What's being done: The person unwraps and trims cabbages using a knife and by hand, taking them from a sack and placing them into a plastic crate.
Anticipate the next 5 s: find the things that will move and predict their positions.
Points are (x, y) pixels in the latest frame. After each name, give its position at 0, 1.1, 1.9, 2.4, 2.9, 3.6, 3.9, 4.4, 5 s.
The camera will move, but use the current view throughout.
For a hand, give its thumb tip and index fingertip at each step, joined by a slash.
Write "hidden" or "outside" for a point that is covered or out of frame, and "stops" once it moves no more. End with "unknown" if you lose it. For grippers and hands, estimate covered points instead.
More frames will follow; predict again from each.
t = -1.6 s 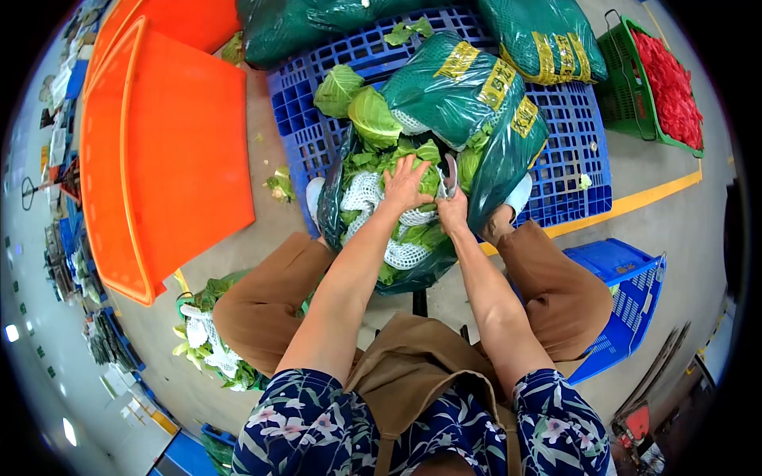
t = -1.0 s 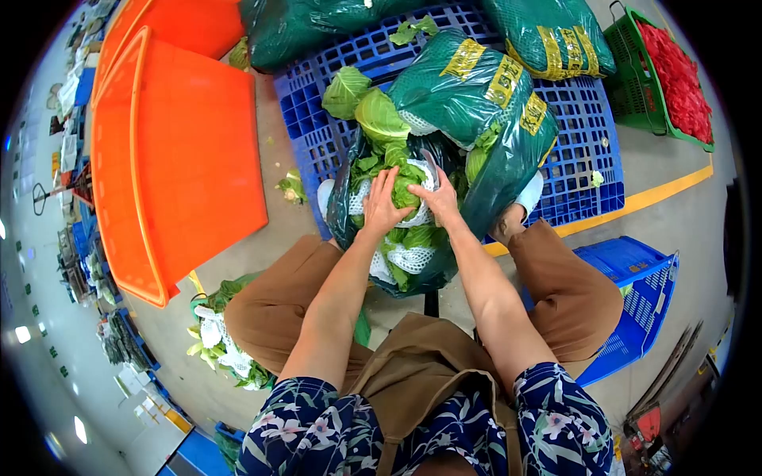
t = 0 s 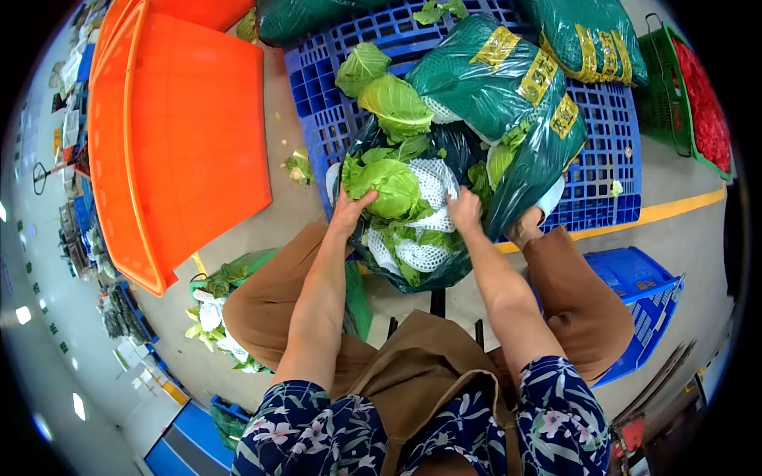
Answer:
curved knife with wooden handle: (454, 190) (423, 170) (477, 179) (429, 227) (430, 217) (439, 218) (460, 216) (477, 228) (496, 214)
green cabbage: (388, 188) (397, 201) (402, 234) (404, 231) (403, 226) (400, 234) (395, 233) (395, 261) (374, 288)
white foam net sleeve: (433, 190) (448, 233) (448, 233) (448, 233) (448, 233) (448, 233) (448, 233) hidden hidden
large outer cabbage leaf: hidden hidden hidden hidden hidden hidden hidden (418, 208) (429, 162)
left hand: (375, 196)/(360, 174) (421, 214)/(400, 193) (397, 250)/(383, 207) (410, 249)/(382, 209) (411, 245)/(387, 204) (399, 244)/(380, 208) (390, 240)/(375, 205) (394, 283)/(368, 228) (328, 314)/(373, 265)
right hand: (449, 199)/(459, 193) (408, 192)/(423, 166) (461, 194)/(472, 187) (432, 239)/(433, 234) (432, 232)/(435, 228) (442, 231)/(445, 227) (439, 229)/(442, 231) (435, 253)/(442, 250) (457, 244)/(451, 219)

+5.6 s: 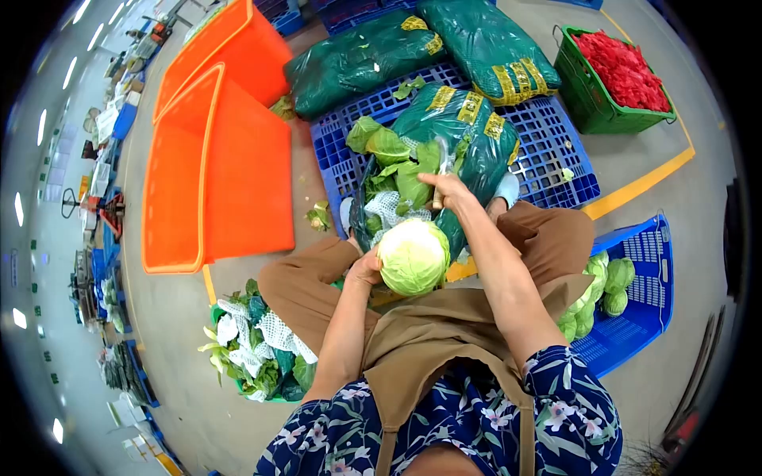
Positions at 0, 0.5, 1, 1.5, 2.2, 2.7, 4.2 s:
curved knife with wooden handle: (442, 169) hidden hidden hidden (421, 101) (399, 113) hidden
green cabbage: (413, 256) (632, 251) (588, 327) hidden hidden hidden hidden
green cabbage: hidden hidden hidden hidden (418, 139) (403, 145) (407, 192)
white foam net sleeve: hidden hidden hidden hidden (419, 142) (394, 141) (392, 185)
open green plastic sack: (448, 161) (448, 161) (448, 161) (442, 166) (440, 167) (439, 176) (439, 176)
large outer cabbage leaf: (413, 181) (393, 191) (393, 191) (393, 191) hidden hidden hidden
left hand: (382, 266)/(410, 235) (598, 294)/(626, 208) (431, 183)/(429, 182) (414, 158)/(416, 155) (396, 147)/(404, 148) (381, 152)/(396, 155) (380, 187)/(376, 190)
right hand: (419, 173)/(425, 180) (641, 242)/(628, 226) (602, 341)/(592, 332) (477, 110)/(475, 112) (420, 114)/(425, 114) (403, 135)/(407, 130) (418, 180)/(416, 168)

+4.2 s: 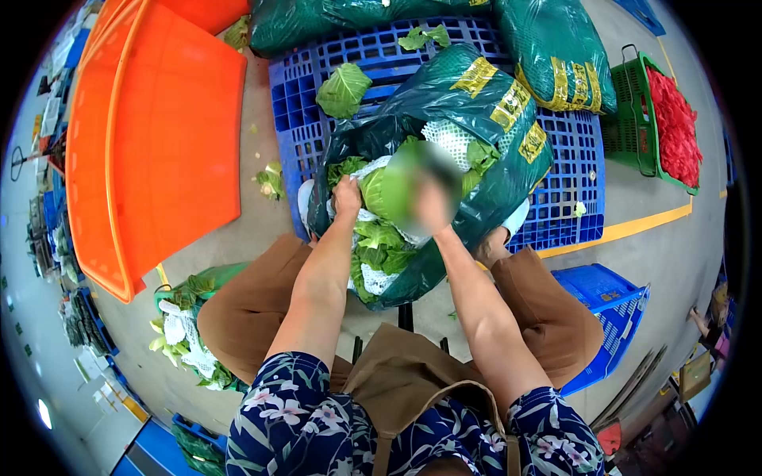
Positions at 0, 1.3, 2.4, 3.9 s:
curved knife with wooden handle: hidden (393, 200) (416, 189) hidden
green cabbage: (392, 193) (374, 214) (383, 235) (387, 224)
white foam net sleeve: (373, 176) (361, 202) (374, 197) (404, 176)
left hand: (356, 178)/(350, 180) (393, 238)/(364, 207) (392, 259)/(371, 228) (382, 232)/(372, 200)
right hand: (413, 192)/(414, 173) (386, 219)/(392, 194) (410, 193)/(417, 184) (413, 239)/(421, 232)

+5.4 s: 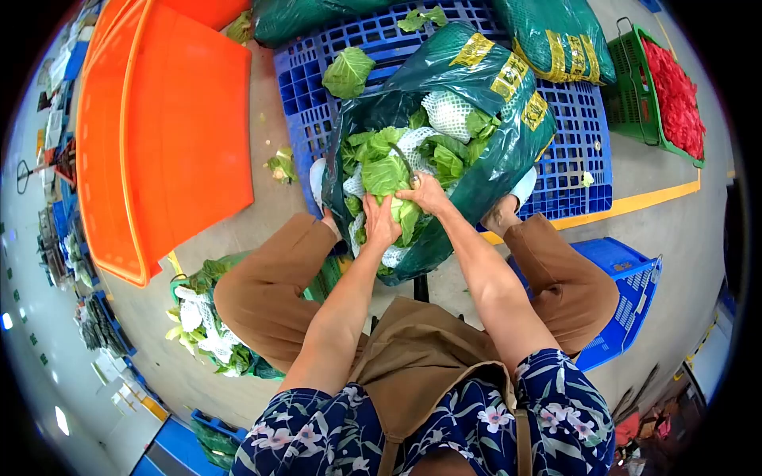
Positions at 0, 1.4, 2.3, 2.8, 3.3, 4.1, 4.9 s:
curved knife with wooden handle: (412, 175) (407, 169) (452, 145) (596, 294) (565, 362) (481, 360) (505, 370)
green cabbage: (394, 205) (392, 185) (390, 192) (478, 247) (428, 378) (415, 384) (409, 375)
pale green cabbage leaf: hidden hidden hidden hidden (513, 395) (422, 318) hidden
pale green cabbage leaf: hidden hidden hidden hidden hidden (463, 380) (453, 393)
left hand: (397, 216)/(392, 192) (401, 203)/(389, 168) (348, 176)/(384, 173) (475, 222)/(509, 201) (431, 376)/(447, 323) (404, 387)/(427, 338) (400, 372)/(424, 332)
right hand: (397, 192)/(410, 183) (408, 190)/(414, 184) (428, 164)/(428, 155) (580, 313)/(571, 251) (554, 366)/(552, 330) (459, 377)/(460, 365) (474, 399)/(478, 359)

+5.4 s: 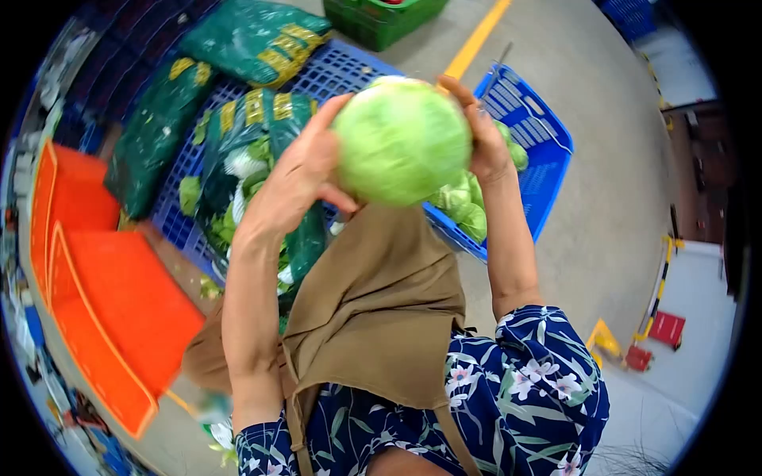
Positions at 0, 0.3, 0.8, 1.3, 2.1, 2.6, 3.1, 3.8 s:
curved knife with wooden handle: (446, 87) (496, 135) (524, 169) (241, 126) (244, 211) (224, 174) stops
green cabbage: (399, 142) (501, 182) (487, 179) hidden hidden hidden hidden hidden
green cabbage: (245, 162) (245, 162) (245, 162) (245, 162) (230, 195) (224, 192) (225, 203) (229, 185)
white foam net sleeve: (242, 162) (242, 162) (242, 162) (242, 162) (225, 205) (221, 198) (235, 207) (212, 196)
open green plastic sack: (262, 184) (262, 184) (262, 184) (255, 176) (241, 178) stops
left hand: (342, 131)/(347, 108) (324, 118)/(329, 110) (237, 189)/(236, 190) (240, 145)/(235, 147) (220, 218)/(215, 217) (228, 202)/(219, 190) (218, 216)/(218, 217) (242, 197)/(238, 185)
right hand: (473, 99)/(439, 75) (521, 190)/(511, 182) (508, 171)/(508, 176) (245, 136)/(251, 138) (248, 221)/(243, 207) (224, 185)/(220, 179) (278, 216)/(271, 214) (223, 181)/(221, 171)

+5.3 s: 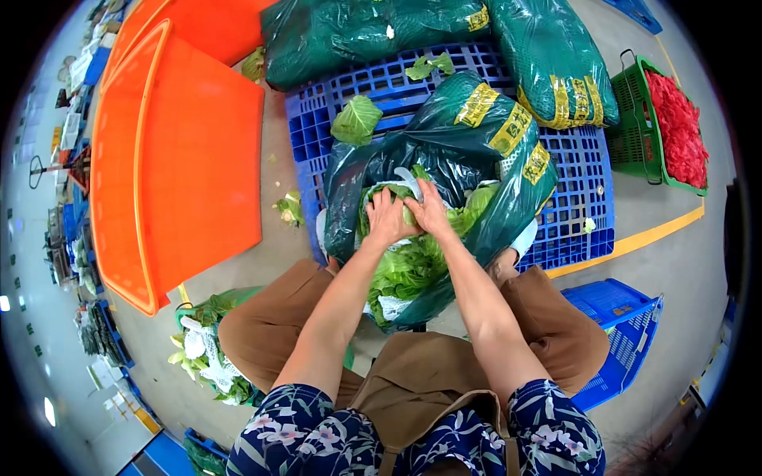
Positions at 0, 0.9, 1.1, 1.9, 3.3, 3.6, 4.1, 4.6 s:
curved knife with wooden handle: (414, 189) (436, 178) (441, 181) hidden hidden (427, 228) (450, 242) (436, 221)
green cabbage: (394, 206) (393, 224) (396, 223) (401, 212) (396, 216) (397, 238) (391, 230) (413, 258)
white foam net sleeve: (391, 188) (421, 199) (427, 200) stops
left hand: (416, 231)/(402, 194) (401, 249)/(374, 214) (403, 246)/(382, 202) (413, 234)/(388, 188) (402, 241)/(379, 195) (411, 263)/(388, 227) (398, 226)/(371, 209) (439, 290)/(413, 272)
right hand: (407, 199)/(419, 179) (428, 195)/(438, 190) (431, 189)/(444, 188) (422, 242)/(428, 236) (433, 238)/(436, 231) (415, 232)/(430, 236) (443, 237)/(449, 240) (428, 232)/(437, 229)

